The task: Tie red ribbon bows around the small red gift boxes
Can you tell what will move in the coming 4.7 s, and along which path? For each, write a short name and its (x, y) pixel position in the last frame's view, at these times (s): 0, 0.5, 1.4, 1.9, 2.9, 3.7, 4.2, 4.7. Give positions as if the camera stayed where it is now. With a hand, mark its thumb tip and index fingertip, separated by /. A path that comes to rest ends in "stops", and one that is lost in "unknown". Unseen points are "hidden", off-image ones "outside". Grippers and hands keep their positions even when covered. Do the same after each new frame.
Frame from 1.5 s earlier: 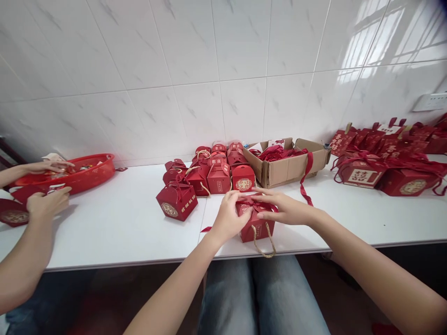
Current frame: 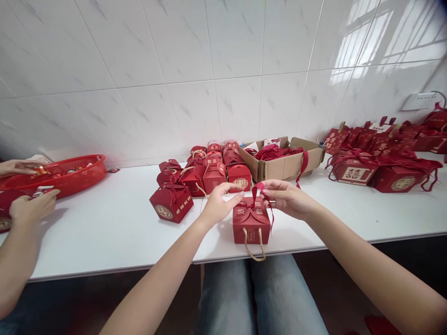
red satin ribbon: (257, 193) (256, 197) (248, 203) (246, 202) (247, 203) (246, 200) (250, 204) (250, 208)
left hand: (245, 196)/(243, 192) (248, 188)/(247, 190) (237, 186)/(232, 187) (240, 206)/(237, 209) (246, 209)/(245, 206) (245, 205)/(242, 196) (250, 209)/(247, 206) (243, 207)/(248, 208)
right hand: (265, 193)/(260, 188) (253, 199)/(254, 203) (244, 205)/(250, 217) (246, 203)/(251, 194) (250, 203)/(246, 207) (248, 204)/(247, 210) (246, 201)/(245, 207) (251, 203)/(249, 213)

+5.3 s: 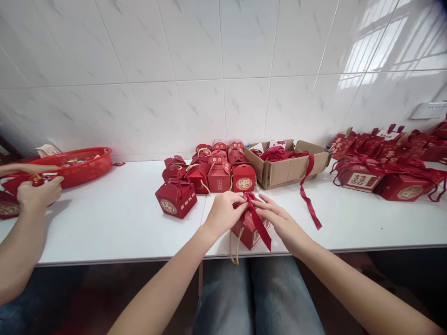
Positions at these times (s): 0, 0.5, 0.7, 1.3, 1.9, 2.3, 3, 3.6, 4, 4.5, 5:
left hand: (245, 203)/(251, 204) (245, 205)/(253, 205) (243, 204)/(251, 202) (243, 204)/(250, 201) (245, 205)/(250, 203) (247, 203)/(250, 203) (246, 202)/(253, 200) (240, 202)/(243, 199) (239, 203)/(242, 206) stops
right hand: (256, 209)/(249, 201) (255, 212)/(247, 204) (255, 213)/(247, 204) (251, 203)/(250, 204) (252, 204)/(249, 199) (251, 204)/(258, 204) (256, 204)/(248, 201) (262, 206)/(244, 206) (261, 207)/(242, 202) (257, 205)/(251, 197) (253, 211)/(249, 200)

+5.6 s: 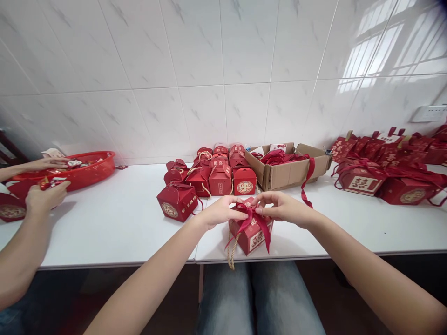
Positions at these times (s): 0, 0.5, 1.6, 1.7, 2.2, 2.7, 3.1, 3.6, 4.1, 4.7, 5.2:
red gift box with gold rope handles: (250, 230) (251, 231) (251, 230) (251, 231) (252, 230) (254, 232) (255, 234) (256, 235) (256, 232) (279, 209) (374, 191)
red satin ribbon: (251, 212) (250, 213) (251, 213) (252, 215) (253, 214) (254, 214) (256, 215) (258, 215) (255, 216) (281, 194) (377, 178)
left hand: (250, 218)/(250, 210) (246, 221)/(247, 206) (255, 213)/(248, 212) (255, 215)/(248, 212) (253, 220)/(249, 213) (255, 218)/(252, 212) (265, 209)/(241, 214) (261, 211)/(241, 216) (251, 205)/(244, 201) (223, 221)/(218, 212) (223, 221)/(217, 212)
right hand: (255, 211)/(253, 208) (248, 207)/(249, 210) (252, 211)/(248, 214) (253, 210)/(249, 214) (254, 206)/(256, 208) (260, 202)/(268, 207) (260, 202)/(263, 201) (264, 205)/(277, 205) (272, 202)/(269, 198) (283, 228)/(289, 190) (342, 208)/(382, 201)

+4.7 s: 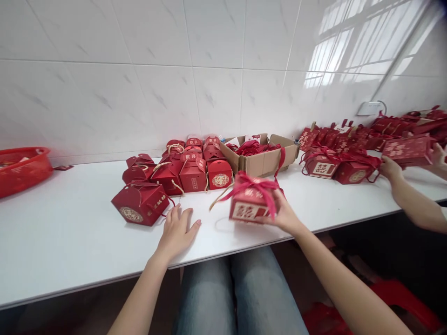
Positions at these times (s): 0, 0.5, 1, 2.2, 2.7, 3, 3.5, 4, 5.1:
red gift box with gold rope handles: (252, 202) (331, 176) stops
red satin ribbon: (254, 186) (333, 165) stops
dark red gift box with red cord handles: (140, 204) (140, 204) (140, 204) (143, 203) (145, 204) (144, 207) (153, 214) (152, 212) (147, 209)
red satin ribbon: (278, 168) (278, 168) (278, 168) (278, 168) (278, 168) (278, 168) (278, 168) (278, 187) hidden
left hand: (197, 220)/(191, 211) (197, 220)/(191, 211) (195, 221)/(189, 213) (143, 214)/(126, 209) (135, 201)/(124, 193) (130, 199)/(125, 194) (136, 204)/(137, 200) (134, 203)/(133, 199) (149, 221)/(122, 195)
right hand: (257, 220)/(262, 181) (307, 193)/(336, 184) (305, 191)/(318, 179) (304, 191)/(325, 180) (304, 192)/(326, 181) (305, 193)/(329, 181) (281, 220)/(284, 210) (289, 240)/(285, 235) outside

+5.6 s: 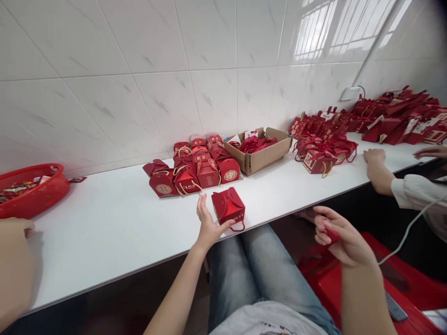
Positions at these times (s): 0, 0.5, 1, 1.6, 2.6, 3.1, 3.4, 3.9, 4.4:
dark red gift box with red cord handles: (228, 207) (237, 204) (237, 204) (240, 205) (240, 207) (240, 206) (239, 206) (238, 207) (233, 207)
red satin ribbon: (331, 235) (260, 266) (248, 240) (272, 214) (266, 207) (268, 207) (265, 207) (253, 205) (250, 200)
left hand: (232, 219)/(206, 196) (254, 254)/(254, 254) (242, 237)/(240, 239) (235, 201)/(234, 193) (237, 200)/(238, 194) (236, 200)/(238, 194) (237, 199)/(238, 194) (233, 191)/(234, 194) (221, 189)/(222, 191)
right hand: (319, 225)/(311, 212) (254, 271)/(246, 228) (250, 246)/(253, 247) (247, 191)/(253, 197) (242, 193)/(251, 194) (245, 192)/(252, 194) (242, 192)/(250, 193) (238, 188)/(240, 189) (235, 176)/(237, 179)

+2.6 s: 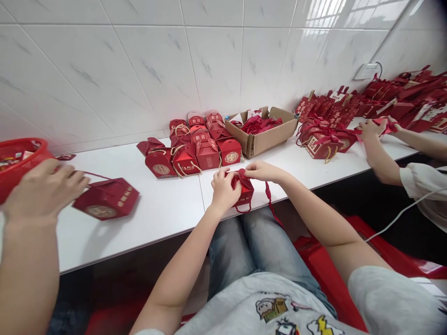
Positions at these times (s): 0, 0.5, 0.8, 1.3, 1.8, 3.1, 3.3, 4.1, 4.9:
red satin ribbon: (267, 190) (269, 190) (266, 190) (254, 187) (253, 182) (263, 199) (263, 199) (241, 178) (251, 175)
left hand: (238, 182)/(239, 176) (237, 182)/(239, 176) (238, 181)/(239, 177) (235, 173)/(235, 176) (223, 170)/(224, 172) (222, 182)/(215, 179) (220, 173)/(222, 180) (186, 198)/(187, 206) (215, 177)/(210, 173)
right hand: (244, 175)/(253, 177) (247, 174)/(254, 176) (244, 174)/(253, 175) (240, 170)/(242, 171) (239, 155)/(241, 160) (227, 176)/(228, 180) (227, 176)/(228, 179) (271, 202)/(264, 205) (282, 172)/(279, 167)

